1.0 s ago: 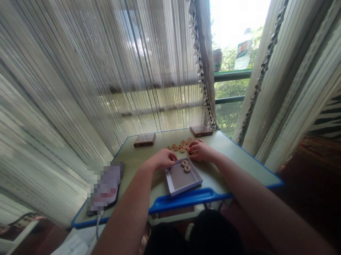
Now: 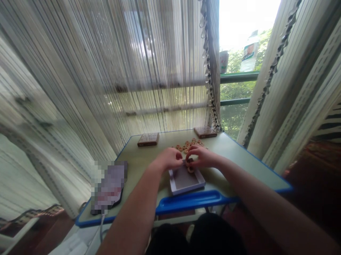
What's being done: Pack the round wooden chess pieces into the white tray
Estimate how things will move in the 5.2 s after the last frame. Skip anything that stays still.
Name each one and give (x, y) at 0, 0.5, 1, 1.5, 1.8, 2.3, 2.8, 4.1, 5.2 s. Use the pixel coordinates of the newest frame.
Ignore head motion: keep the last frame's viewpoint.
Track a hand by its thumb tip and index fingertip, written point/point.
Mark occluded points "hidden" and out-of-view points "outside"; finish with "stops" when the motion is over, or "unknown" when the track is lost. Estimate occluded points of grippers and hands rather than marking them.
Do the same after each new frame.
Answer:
left hand: (181, 162)/(182, 161) (182, 164)/(184, 162) (174, 154)/(178, 154) (172, 153)/(177, 151) (171, 154)/(175, 152) (170, 152)/(175, 152) (175, 148)/(178, 149) (174, 159)/(178, 154) (178, 158)/(177, 154)
right hand: (189, 165)/(186, 162) (190, 163)/(187, 160) (204, 150)/(202, 151) (195, 154)/(195, 153) (196, 155)/(195, 151) (194, 154)/(193, 154) (201, 149)/(204, 152) (192, 157)/(192, 154) (194, 159)/(192, 155)

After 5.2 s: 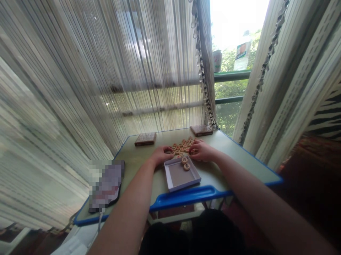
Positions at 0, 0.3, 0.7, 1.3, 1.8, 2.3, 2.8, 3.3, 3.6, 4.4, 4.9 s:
left hand: (174, 156)/(173, 152) (174, 155)/(174, 152) (170, 154)/(174, 153) stops
right hand: (190, 157)/(188, 153) (190, 157)/(188, 154) (191, 157)/(188, 153) (198, 147)/(195, 146) (200, 147)/(200, 149) (197, 146)/(195, 146) (195, 145)/(194, 145) (195, 148)/(193, 147) (196, 147)/(197, 148) (201, 150)/(197, 150) (207, 163)/(204, 161)

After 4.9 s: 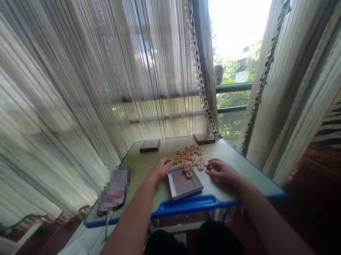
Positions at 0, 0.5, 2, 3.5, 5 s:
round wooden chess piece: hidden hidden hidden (195, 148) (189, 153)
left hand: (172, 161)/(173, 163) (167, 166)/(170, 167) (173, 167)/(175, 168) (177, 159)/(175, 156) (189, 153)/(187, 155)
right hand: (209, 172)/(207, 169) (207, 170)/(205, 168) (207, 168)/(205, 165) (195, 145)/(193, 145) (191, 155)/(188, 151)

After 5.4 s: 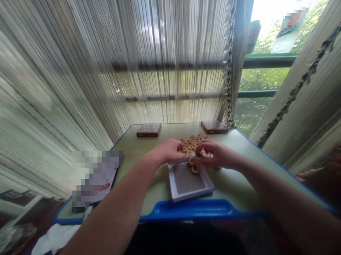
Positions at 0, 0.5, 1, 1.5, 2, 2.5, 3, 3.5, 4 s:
round wooden chess piece: (198, 154) (195, 167) stops
left hand: (186, 156)/(182, 153) (186, 156)/(184, 156) (186, 156)/(183, 156) (186, 156)/(183, 157) (185, 159)/(185, 159) (184, 150)/(182, 151) (183, 142)/(185, 140) (186, 142)/(187, 141) (180, 140)/(179, 139)
right hand: (199, 162)/(197, 156) (197, 174)/(192, 166) (198, 174)/(192, 166) (197, 175)/(193, 166) (216, 128)/(215, 129) (209, 138)/(205, 137) (207, 142)/(202, 141) stops

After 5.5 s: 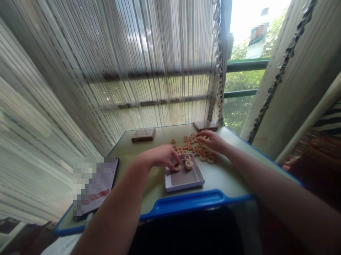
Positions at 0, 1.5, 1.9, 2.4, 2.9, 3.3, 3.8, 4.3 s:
round wooden chess piece: (177, 167) (187, 173) (190, 172) (194, 173) stops
left hand: (176, 170)/(180, 165) (183, 176)/(181, 174) (187, 174)/(184, 174) (191, 177)/(181, 174) (187, 174)/(180, 172) (188, 169)/(179, 170) (187, 167)/(179, 168) (187, 165)/(180, 166)
right hand: (197, 139)/(196, 138) (200, 143)/(199, 145) (200, 144)/(198, 145) (201, 144)/(198, 145) (201, 145)/(198, 146) (200, 145)/(198, 146) (199, 144)/(198, 145) (198, 143)/(199, 145)

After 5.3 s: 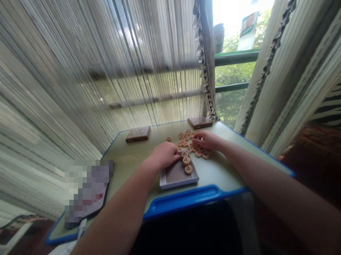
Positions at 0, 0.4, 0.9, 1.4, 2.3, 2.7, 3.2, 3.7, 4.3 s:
left hand: (182, 157)/(174, 159) (182, 155)/(175, 158) (175, 152)/(171, 156) (161, 144)/(166, 134) (166, 151)/(168, 146) (170, 147)/(167, 145) (166, 149)/(167, 142) stops

